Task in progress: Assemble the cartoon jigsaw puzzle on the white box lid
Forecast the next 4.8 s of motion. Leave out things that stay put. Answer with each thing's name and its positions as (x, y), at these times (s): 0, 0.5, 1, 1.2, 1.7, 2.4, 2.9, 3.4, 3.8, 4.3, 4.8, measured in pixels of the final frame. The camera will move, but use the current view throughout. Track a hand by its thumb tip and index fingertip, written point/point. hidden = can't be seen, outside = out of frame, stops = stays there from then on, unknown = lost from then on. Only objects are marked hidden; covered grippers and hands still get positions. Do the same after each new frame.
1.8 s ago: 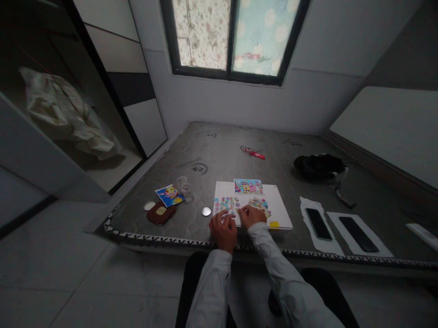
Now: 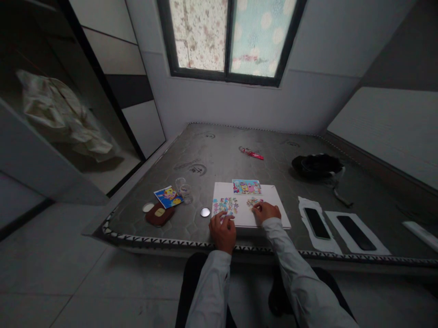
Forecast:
light blue jigsaw piece: (253, 209) (241, 216) (238, 216) (234, 218) hidden hidden hidden hidden hidden hidden hidden
right hand: (254, 208)/(255, 209) (244, 213)/(243, 212) (239, 215)/(239, 214) (237, 221)/(235, 218) (240, 223)/(237, 220) (249, 211)/(251, 211) (249, 204)/(251, 206) (241, 197)/(245, 201) (250, 200)/(253, 199) (250, 206)/(251, 205) (251, 206)/(252, 201)

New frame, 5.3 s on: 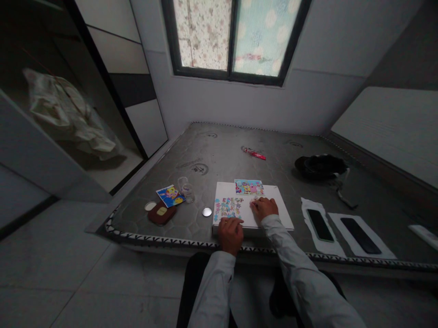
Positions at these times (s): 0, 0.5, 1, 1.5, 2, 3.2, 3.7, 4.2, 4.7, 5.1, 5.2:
left hand: (237, 223)/(243, 223) (237, 223)/(244, 223) (238, 223)/(244, 223) (237, 223)/(243, 223) (238, 223)/(244, 223) (253, 219)/(256, 213) (234, 205)/(238, 204) (234, 208)/(238, 207) (236, 210)/(240, 209) stops
right hand: (252, 203)/(253, 205) (245, 208)/(245, 208) (250, 212)/(248, 213) (250, 208)/(249, 209) (247, 205)/(247, 206) (264, 215)/(264, 212) (254, 208)/(253, 208) (247, 217)/(245, 217) (260, 206)/(259, 201) stops

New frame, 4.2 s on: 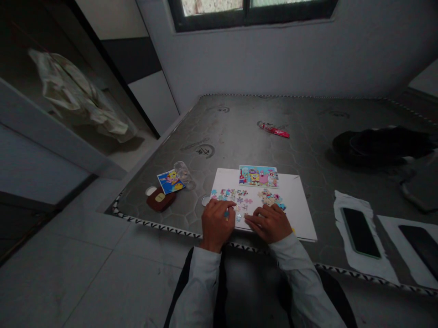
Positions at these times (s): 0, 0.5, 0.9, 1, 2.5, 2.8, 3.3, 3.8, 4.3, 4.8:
left hand: (230, 207)/(236, 206) (232, 210)/(238, 209) (233, 210)/(239, 209) (233, 210)/(240, 209) (231, 216)/(244, 210) (233, 216)/(245, 211) stops
right hand: (247, 219)/(246, 218) (269, 204)/(270, 197) (268, 203)/(268, 197) (268, 203)/(267, 198) (255, 208)/(258, 211) (265, 204)/(267, 197) (269, 202)/(271, 200) (257, 196)/(258, 195) (259, 195)/(259, 193) (264, 195)/(264, 196)

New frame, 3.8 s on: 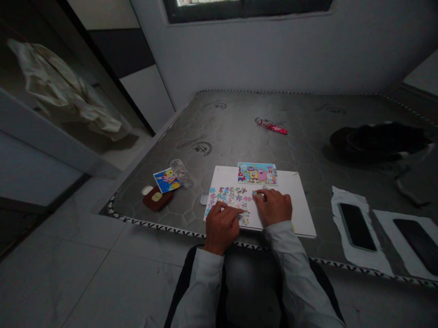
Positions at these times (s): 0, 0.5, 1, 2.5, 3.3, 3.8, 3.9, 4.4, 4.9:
right hand: (256, 194)/(258, 193) (259, 192)/(259, 191) (264, 193)/(264, 194) (258, 201)/(257, 197) (270, 193)/(272, 187) (271, 194)/(272, 193) (270, 193)/(272, 193) (252, 208)/(255, 207) (271, 199)/(273, 196)

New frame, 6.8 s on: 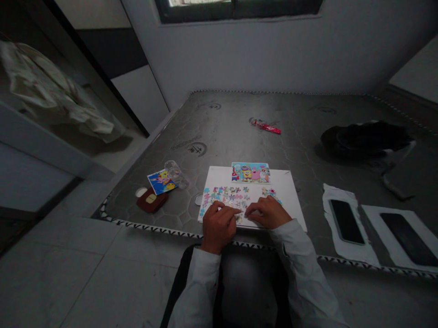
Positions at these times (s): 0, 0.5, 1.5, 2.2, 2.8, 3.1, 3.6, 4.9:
turquoise jigsaw piece: hidden hidden hidden (261, 203) (260, 201) (258, 201) hidden (252, 189)
right hand: (249, 217)/(246, 216) (249, 214)/(249, 207) (251, 216)/(253, 217) (260, 208)/(262, 204) (263, 204)/(259, 199) (262, 209)/(259, 203) (260, 198)/(259, 187) (261, 199)/(259, 198)

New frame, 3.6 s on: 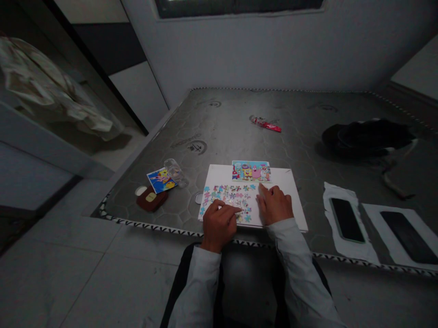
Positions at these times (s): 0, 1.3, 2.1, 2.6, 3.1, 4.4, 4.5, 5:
dark blue and pink jigsaw piece: hidden (265, 191) (264, 191) (258, 197) (254, 199) stops
right hand: (260, 196)/(259, 185) (261, 197)/(259, 196) (267, 193)/(268, 190) (261, 197)/(263, 196) (268, 200)/(268, 198) (274, 192)/(276, 188) (273, 192)/(275, 188) (271, 193)/(273, 192)

